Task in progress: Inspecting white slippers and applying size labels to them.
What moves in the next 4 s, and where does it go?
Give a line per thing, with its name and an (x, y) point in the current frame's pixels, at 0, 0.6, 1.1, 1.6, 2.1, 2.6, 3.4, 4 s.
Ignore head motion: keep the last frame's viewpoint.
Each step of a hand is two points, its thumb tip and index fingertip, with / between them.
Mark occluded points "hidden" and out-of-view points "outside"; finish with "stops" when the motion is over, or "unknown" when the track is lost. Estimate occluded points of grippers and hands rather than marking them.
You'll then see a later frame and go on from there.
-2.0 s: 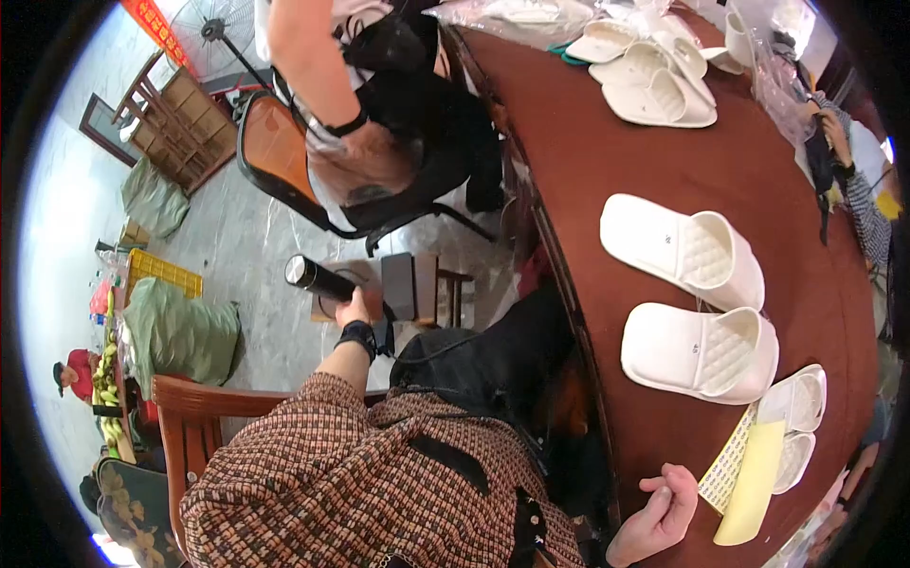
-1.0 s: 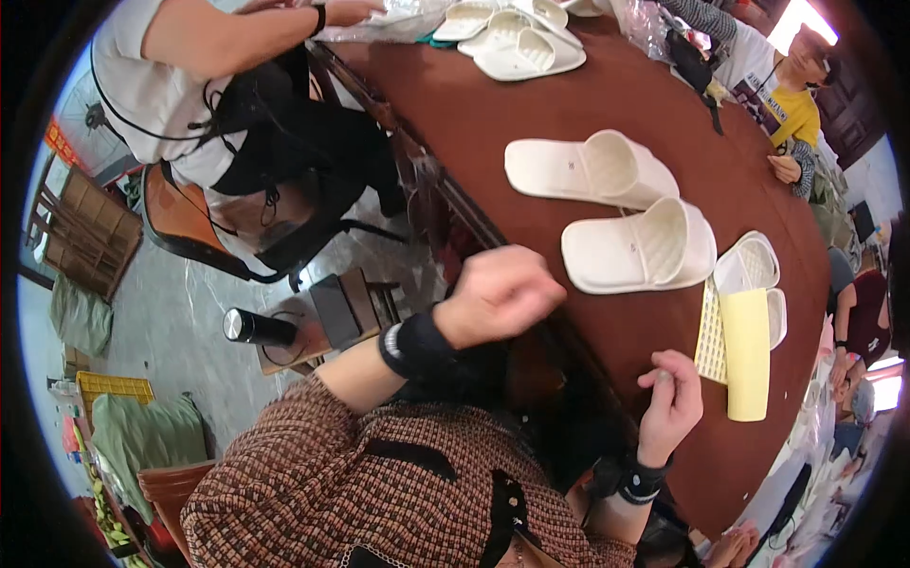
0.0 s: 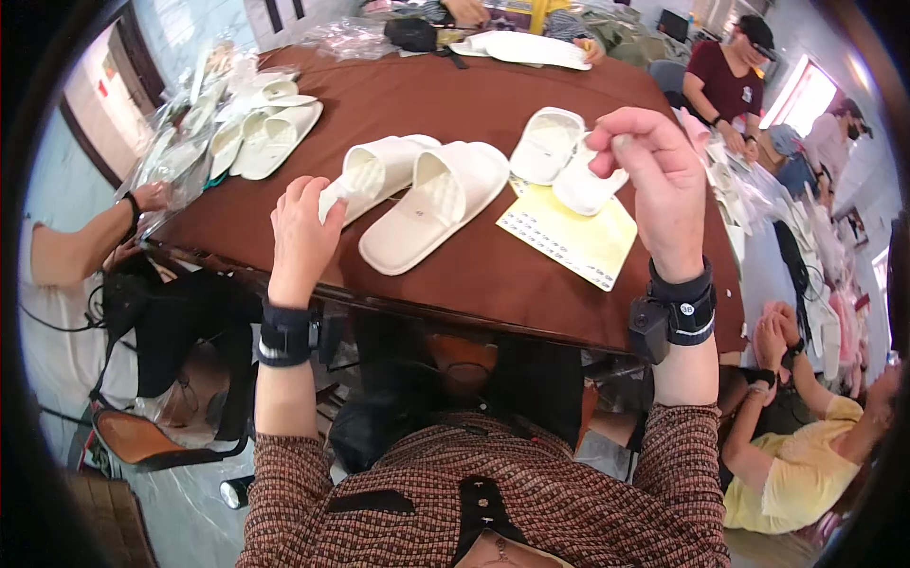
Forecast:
white slipper: (374, 173) (391, 187) (396, 184) stops
white slipper: (435, 204) (451, 214) (466, 212) (476, 212) stops
left hand: (339, 204)/(325, 183) (381, 235)/(376, 221) (422, 238)/(429, 223) (452, 249)/(456, 230) (454, 248)/(457, 231) unknown
right hand: (619, 137)/(601, 123) (463, 205)/(445, 192) (488, 208)/(469, 194) (484, 208)/(471, 193) (489, 207)/(475, 191) (479, 198)/(470, 189) (495, 220)/(485, 210) (493, 215)/(490, 206)

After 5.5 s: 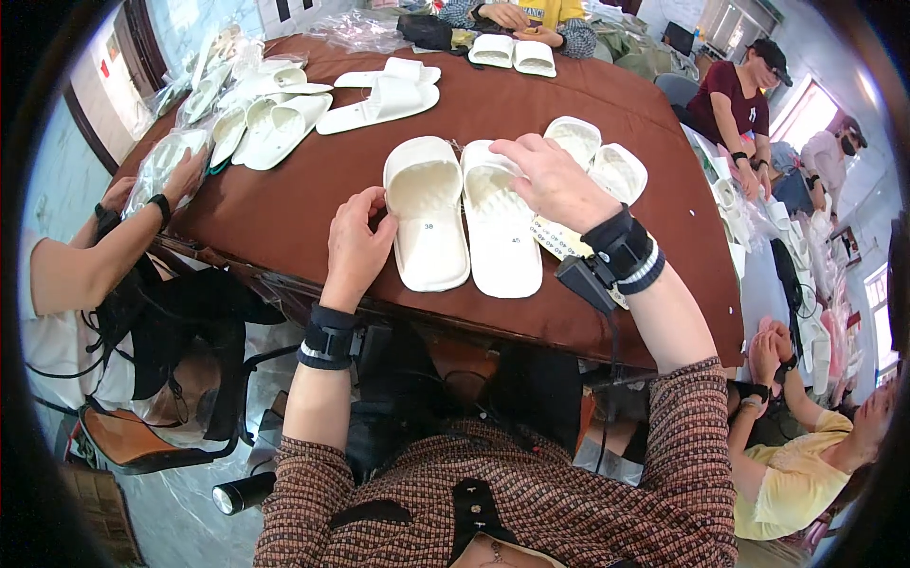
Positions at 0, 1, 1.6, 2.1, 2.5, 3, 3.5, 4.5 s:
white slipper: (425, 213) (443, 179) (707, 169) hidden hidden hidden hidden hidden
white slipper: (499, 220) (512, 229) (713, 213) hidden hidden hidden hidden hidden
white slipper: (284, 131) (284, 131) (284, 131) (294, 127) (296, 123) (411, 144) (521, 215) (456, 240)
white slipper: (259, 125) (259, 125) (259, 125) (259, 125) (259, 125) (338, 127) (461, 164) (454, 185)
white slipper: (617, 173) (617, 173) (617, 173) (617, 173) (617, 173) (617, 173) (617, 173) (616, 194)
left hand: (393, 216)/(384, 194) (370, 206)/(374, 196) (378, 203)/(372, 186) (288, 169)/(257, 148) (291, 162)/(270, 150) (388, 188)/(381, 155) (474, 274)/(475, 238) (439, 131)/(432, 117)
right hand: (518, 180)/(497, 147) (502, 160)/(494, 152) (747, 173)/(742, 141) (657, 200)/(653, 183) (646, 216)/(641, 199) (627, 218)/(620, 198) (592, 239)/(584, 213) (603, 144)/(590, 114)

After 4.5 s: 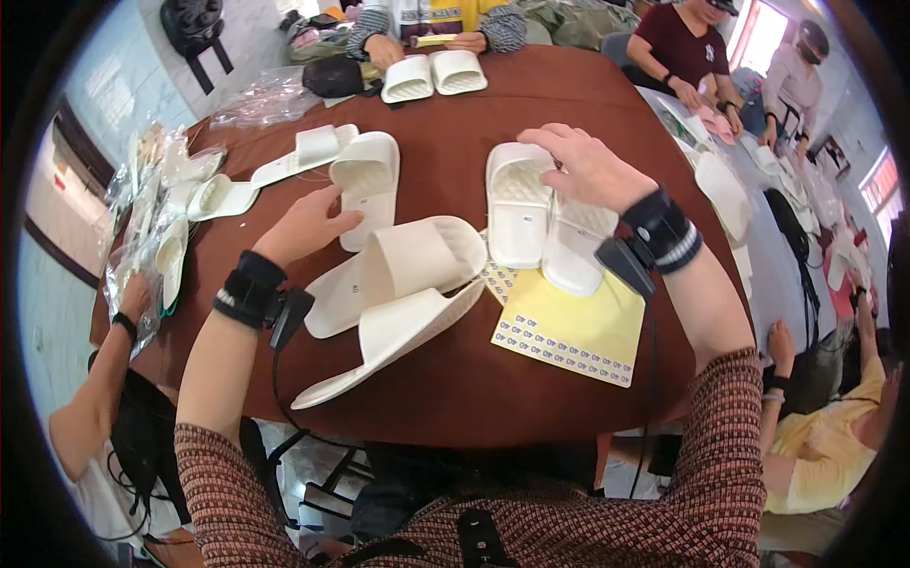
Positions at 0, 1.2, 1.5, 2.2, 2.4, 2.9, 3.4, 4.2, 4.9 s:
white slipper: (394, 338) (394, 338) (394, 338) (397, 379) (399, 376) (402, 379) (414, 383) (401, 307) (378, 290)
white slipper: (518, 203) (600, 194) (573, 218) (591, 203) (591, 203) (591, 203) (591, 203) (612, 244) (587, 242)
white slipper: (579, 234) (639, 256) (635, 280) (651, 244) (651, 244) (651, 244) (651, 244) (641, 322) (639, 317)
white slipper: hidden (319, 238) (333, 230) (387, 211) (437, 192) (556, 161) stops
white slipper: hidden (285, 189) (285, 189) (348, 165) (412, 119) (515, 98) stops
left hand: (359, 217)/(350, 197) (344, 299)/(334, 271) (289, 271)/(264, 231) (357, 212)/(333, 172) (415, 189)/(388, 154) (524, 183)/(520, 153) (420, 230)/(426, 182) (390, 355)/(381, 277) (529, 344)/(539, 288)
right hand: (551, 173)/(525, 140) (629, 158)/(633, 162) (564, 192)/(563, 180) (465, 407)/(414, 356) (464, 408)/(417, 353) (457, 405)/(416, 352) (556, 268)/(539, 244) (639, 236)/(656, 231) (552, 167)/(531, 155)

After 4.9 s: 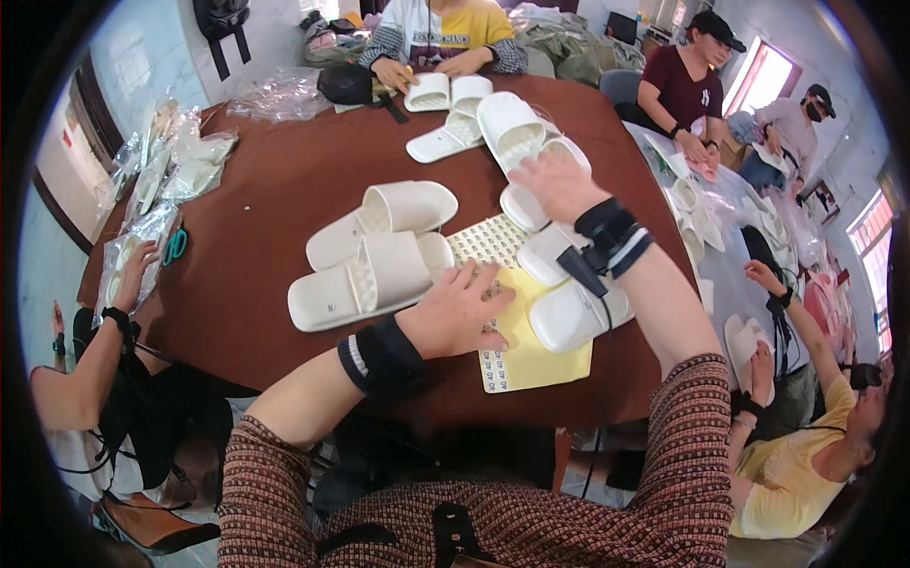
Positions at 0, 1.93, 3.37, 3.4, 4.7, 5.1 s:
white slipper: (367, 281) (372, 283) (418, 318) stops
white slipper: (381, 219) (381, 219) (350, 338) (350, 340) (342, 329) (342, 329)
white slipper: (543, 182) (643, 184) stops
left hand: (498, 344)/(511, 294) (332, 313)/(318, 277) (364, 378)/(344, 353) (366, 378)/(347, 353) (425, 398)/(414, 369) (425, 400)/(416, 368)
right hand: (534, 190)/(517, 177) (434, 282)/(431, 250) (442, 285)/(422, 255) (441, 286)/(422, 257) (450, 339)/(438, 331) (453, 342)/(441, 327)

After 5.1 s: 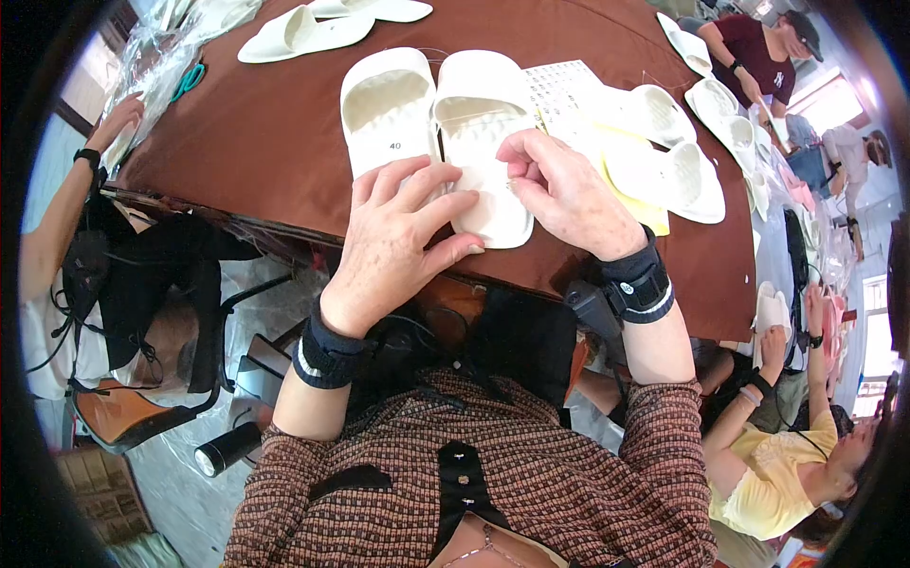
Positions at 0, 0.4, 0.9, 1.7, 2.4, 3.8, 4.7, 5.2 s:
white slipper: (485, 148) (485, 147) (481, 144) (487, 148) (485, 131) (488, 145) (483, 154) (478, 169)
right hand: (521, 178)/(511, 156) (519, 173)/(508, 158) (491, 164)/(480, 148) (483, 160)/(472, 143) (499, 152)/(481, 137) (532, 106)/(517, 92) (499, 113)/(456, 97) (442, 96)/(442, 93)

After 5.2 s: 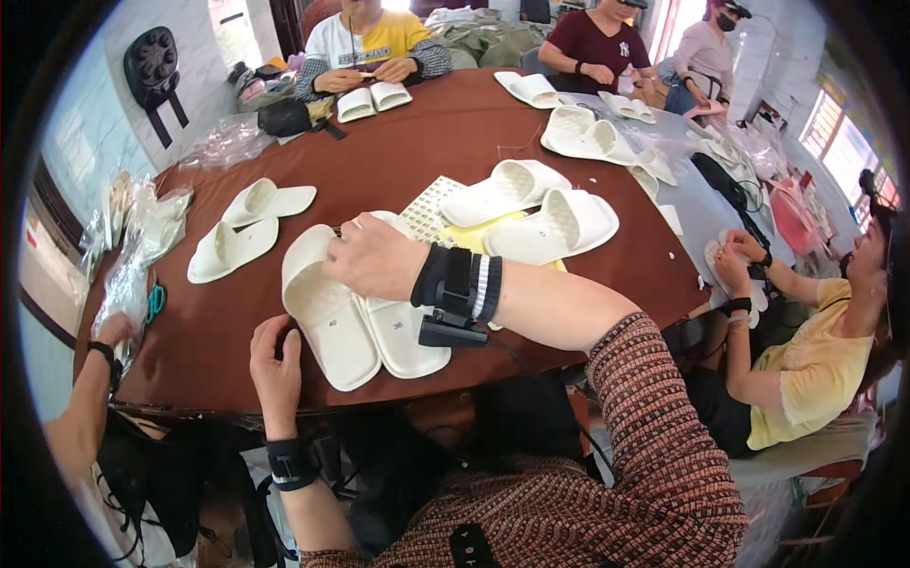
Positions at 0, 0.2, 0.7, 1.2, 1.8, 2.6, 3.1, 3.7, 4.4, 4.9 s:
white slipper: (402, 312) (415, 295) (578, 137) hidden hidden hidden hidden hidden hidden hidden
white slipper: (327, 305) (332, 276) (542, 90) hidden hidden hidden hidden hidden hidden hidden
white slipper: (552, 229) (552, 229) (552, 229) (551, 232) (534, 246) (516, 254) (528, 245) (522, 254) stops
white slipper: (232, 248) (232, 248) (232, 248) (232, 248) (234, 250) (199, 208) (189, 215) (306, 322) stops
white slipper: (269, 203) (269, 203) (269, 203) (269, 203) (269, 203) (269, 203) (269, 203) (269, 203) (270, 209) (336, 274)
left hand: (291, 336)/(285, 320) (295, 334)/(291, 317) (297, 336)/(292, 323) (231, 282)/(222, 263) (219, 268)/(202, 258) (169, 252)/(166, 217) (156, 250)/(146, 221) (245, 234)/(240, 221) (238, 219)/(237, 220) (288, 269)/(302, 249)
right hand: (350, 270)/(349, 267) (366, 240)/(362, 237) (595, 94)/(584, 68) (570, 175)/(571, 174) (541, 212)/(542, 197) (526, 216)/(527, 203) (544, 204)/(542, 183) (511, 225)/(496, 201) (540, 187)/(528, 173) (530, 185)/(522, 174)

